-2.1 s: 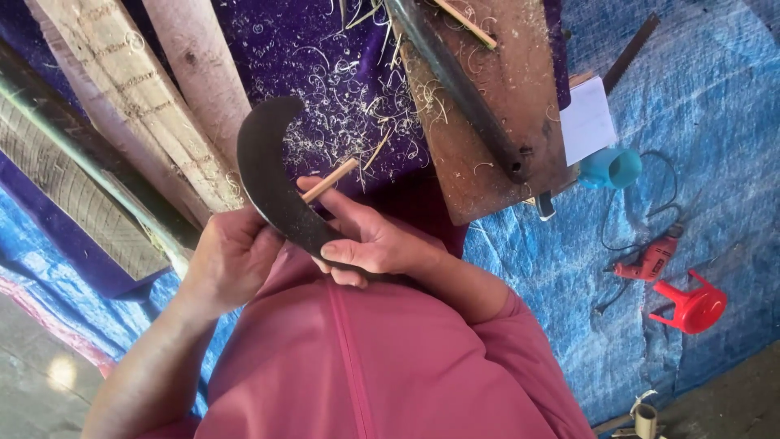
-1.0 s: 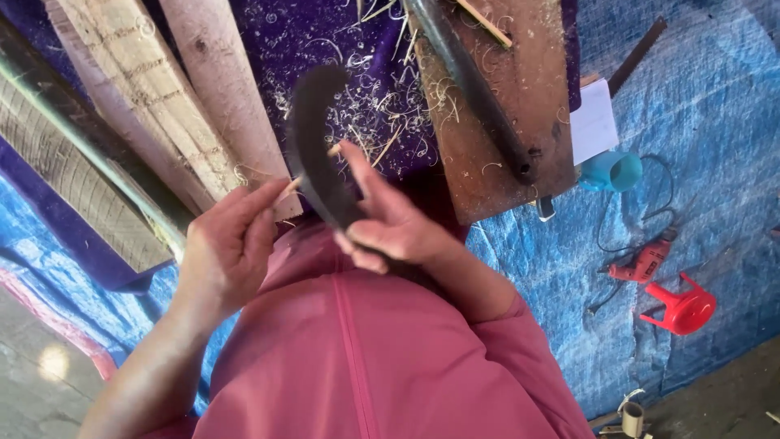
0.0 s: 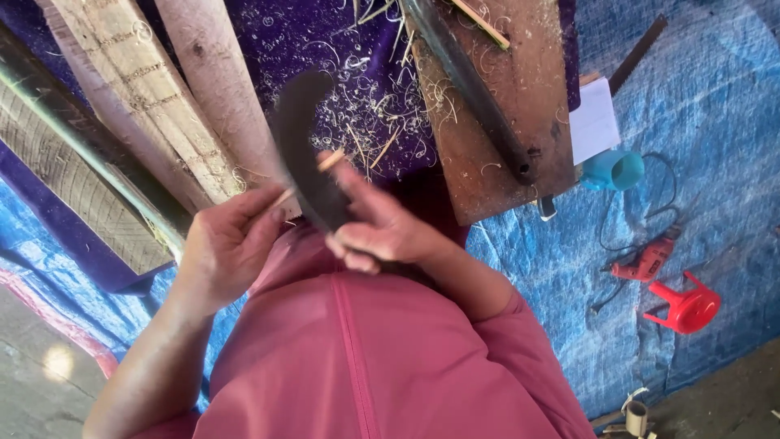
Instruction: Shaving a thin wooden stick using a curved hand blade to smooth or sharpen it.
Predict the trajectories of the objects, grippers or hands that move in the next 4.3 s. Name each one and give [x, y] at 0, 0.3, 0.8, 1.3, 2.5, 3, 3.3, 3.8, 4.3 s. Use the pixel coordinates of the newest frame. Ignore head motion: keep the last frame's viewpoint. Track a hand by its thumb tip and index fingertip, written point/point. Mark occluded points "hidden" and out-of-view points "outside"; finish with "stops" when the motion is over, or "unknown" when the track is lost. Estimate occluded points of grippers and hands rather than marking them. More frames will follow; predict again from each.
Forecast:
dark curved hand blade: [319, 193] [302, 198] [355, 171] [303, 200] [296, 199] [290, 208] [378, 167] [370, 171] [307, 197]
thin wooden stick: [302, 184] [319, 181] [272, 206] [315, 190] [314, 181] [309, 188] [281, 204] [280, 189] [324, 185]
left hand: [281, 209]/[294, 184] [290, 213]/[308, 194] [247, 240]/[257, 208] [279, 218]/[300, 201] [291, 209]/[310, 211] [271, 210]/[291, 244] [241, 235]/[273, 215] [247, 205]/[278, 228] [285, 218]/[310, 217]
right hand: [339, 236]/[322, 153] [331, 238]/[303, 184] [365, 205]/[370, 126] [330, 241]/[304, 214] [328, 239]/[301, 175] [326, 252]/[308, 166] [383, 193]/[372, 127] [380, 203]/[373, 132] [334, 236]/[305, 194]

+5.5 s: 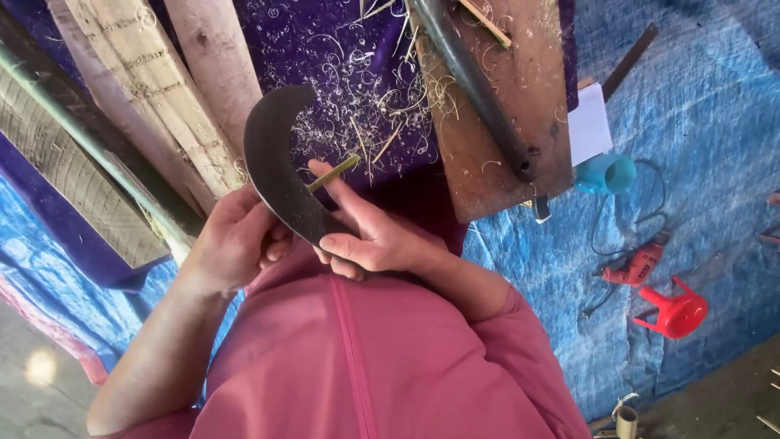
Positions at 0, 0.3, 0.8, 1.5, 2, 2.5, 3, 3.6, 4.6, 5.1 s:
dark curved hand blade: [290, 202] [291, 198] [290, 199] [303, 189] [370, 141] [395, 145] [368, 152] [324, 187] [308, 186] [326, 169]
thin wooden stick: [316, 185] [317, 181] [314, 176] [321, 169] [292, 194] [287, 182] [321, 183] [350, 168] [330, 158] [330, 145]
left hand: [283, 194]/[284, 227] [296, 192]/[296, 223] [293, 188]/[310, 212] [297, 197]/[315, 178] [266, 223]/[281, 197] [263, 206]/[285, 187] [304, 200]/[321, 174] [332, 191]/[327, 220] [306, 181]/[324, 192] [290, 180]/[315, 154]
right hand: [326, 244]/[312, 162] [323, 240]/[309, 158] [322, 240]/[306, 158] [334, 225]/[311, 156] [383, 173]/[379, 109] [400, 179]/[400, 105] [381, 183]/[375, 118] [350, 223]/[332, 148] [338, 227]/[325, 139] [350, 202]/[349, 114]

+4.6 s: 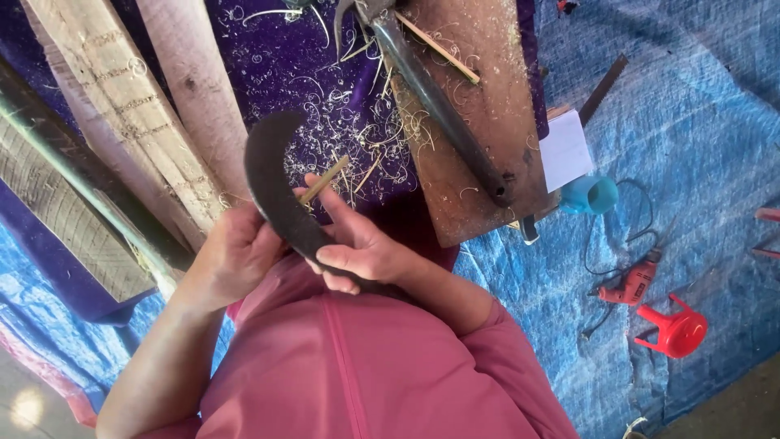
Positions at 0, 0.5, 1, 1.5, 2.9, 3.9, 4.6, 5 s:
dark curved hand blade: [290, 219] [307, 202] [347, 179] [303, 214] [309, 208] [367, 202] [361, 184] [330, 201]
thin wooden stick: [312, 191] [311, 180] [296, 213] [319, 194] [314, 177] [282, 189] [335, 177] [346, 174]
left hand: [288, 215]/[307, 224] [273, 214]/[298, 188] [263, 243]/[287, 218] [292, 221]/[307, 217] [275, 216]/[309, 201] [308, 191]/[318, 177] [305, 196]/[328, 181] [311, 192]/[330, 189]
right hand: [320, 258]/[307, 174] [330, 234]/[329, 150] [360, 207]/[353, 153] [329, 244]/[304, 191] [333, 243]/[336, 154] [386, 230]/[347, 169] [372, 205]/[346, 166] [348, 234]/[329, 159]

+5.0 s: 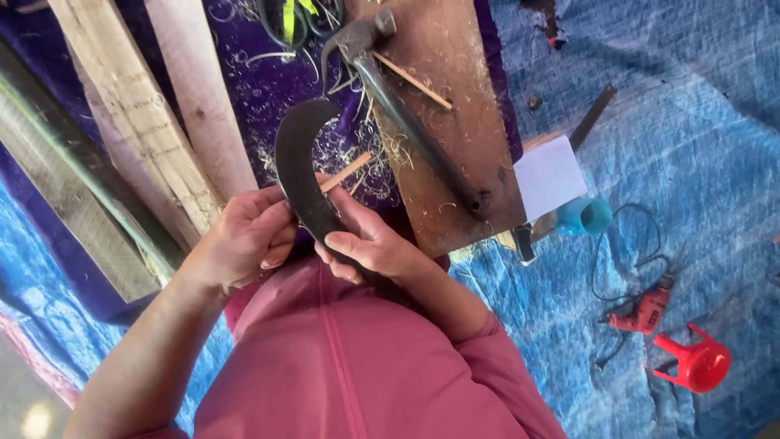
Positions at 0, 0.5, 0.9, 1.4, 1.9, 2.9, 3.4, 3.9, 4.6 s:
dark curved hand blade: [311, 209] [407, 157] [283, 208] [280, 214] [281, 215] [315, 196] [379, 174] [360, 173] [333, 189]
thin wooden stick: [327, 185] [240, 236] [304, 180] [295, 188] [303, 192] [286, 203] [266, 212] [278, 210] [302, 200]
left hand: [294, 200]/[313, 199] [195, 276]/[234, 248] [269, 210]/[287, 204] [249, 220]/[280, 207] [255, 219]/[284, 215] [256, 216]/[291, 218] [228, 233]/[268, 233] [234, 234]/[273, 216] [263, 218]/[291, 236]
right hand: [326, 238]/[312, 172] [398, 172]/[390, 133] [307, 242]/[302, 163] [303, 253]/[282, 180] [305, 252]/[289, 185] [326, 227]/[312, 170] [378, 198]/[368, 155] [365, 202]/[358, 147] [341, 219]/[326, 172]

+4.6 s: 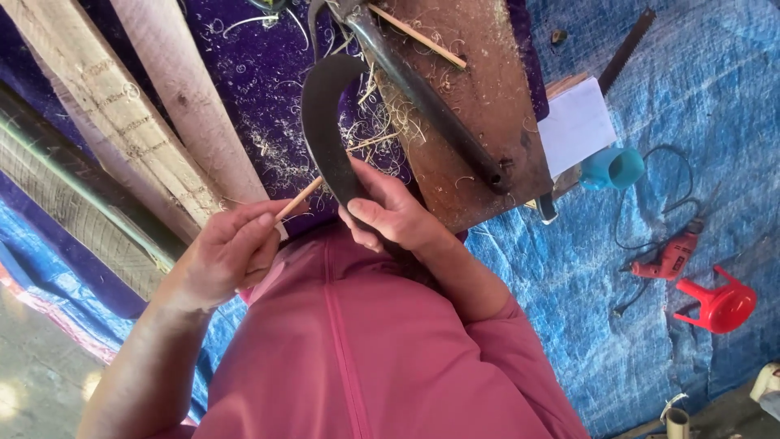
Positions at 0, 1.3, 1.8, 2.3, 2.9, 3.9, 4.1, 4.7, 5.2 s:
dark curved hand blade: [338, 174] [318, 181] [350, 175] [282, 216] [281, 218] [362, 166] [330, 199] [303, 203] [331, 180]
thin wooden stick: [305, 193] [294, 192] [276, 187] [313, 181] [306, 182] [289, 216] [291, 191] [328, 187] [299, 183]
left hand: [266, 217]/[298, 233] [268, 222]/[291, 197] [247, 224]/[265, 194] [289, 209]/[298, 235] [276, 219]/[291, 241] [253, 242]/[269, 228] [260, 216]/[283, 201] [295, 201]/[296, 235] [273, 199]/[289, 228]
right hand: [349, 207]/[328, 155] [340, 216]/[326, 156] [358, 209]/[347, 132] [315, 257]/[294, 181] [314, 262]/[290, 183] [371, 200]/[356, 141] [349, 239]/[327, 152] [328, 236]/[302, 166] [349, 217]/[333, 139]

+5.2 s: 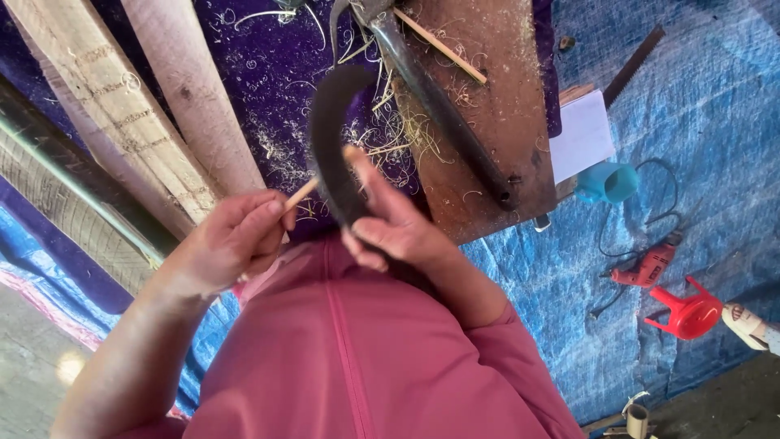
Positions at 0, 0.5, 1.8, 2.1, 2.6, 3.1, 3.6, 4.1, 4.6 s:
dark curved hand blade: [339, 190] [341, 194] [369, 168] [298, 215] [361, 189] [368, 183] [383, 186] [338, 199] [381, 181]
thin wooden stick: [305, 190] [308, 215] [301, 206] [326, 185] [300, 190] [303, 197] [301, 198] [323, 202] [300, 207]
left hand: [277, 205]/[292, 236] [280, 231]/[282, 263] [267, 239]/[287, 230] [293, 215]/[303, 219] [270, 218]/[287, 199] [276, 222]/[292, 205] [275, 225]/[293, 211] [306, 214]/[324, 200] [268, 232]/[294, 220]
right hand: [355, 230]/[344, 148] [356, 233]/[339, 174] [381, 202]/[372, 148] [328, 253]/[310, 172] [371, 224]/[367, 144] [375, 215]/[363, 147] [386, 218]/[383, 144] [356, 235]/[340, 177] [386, 215]/[377, 146]

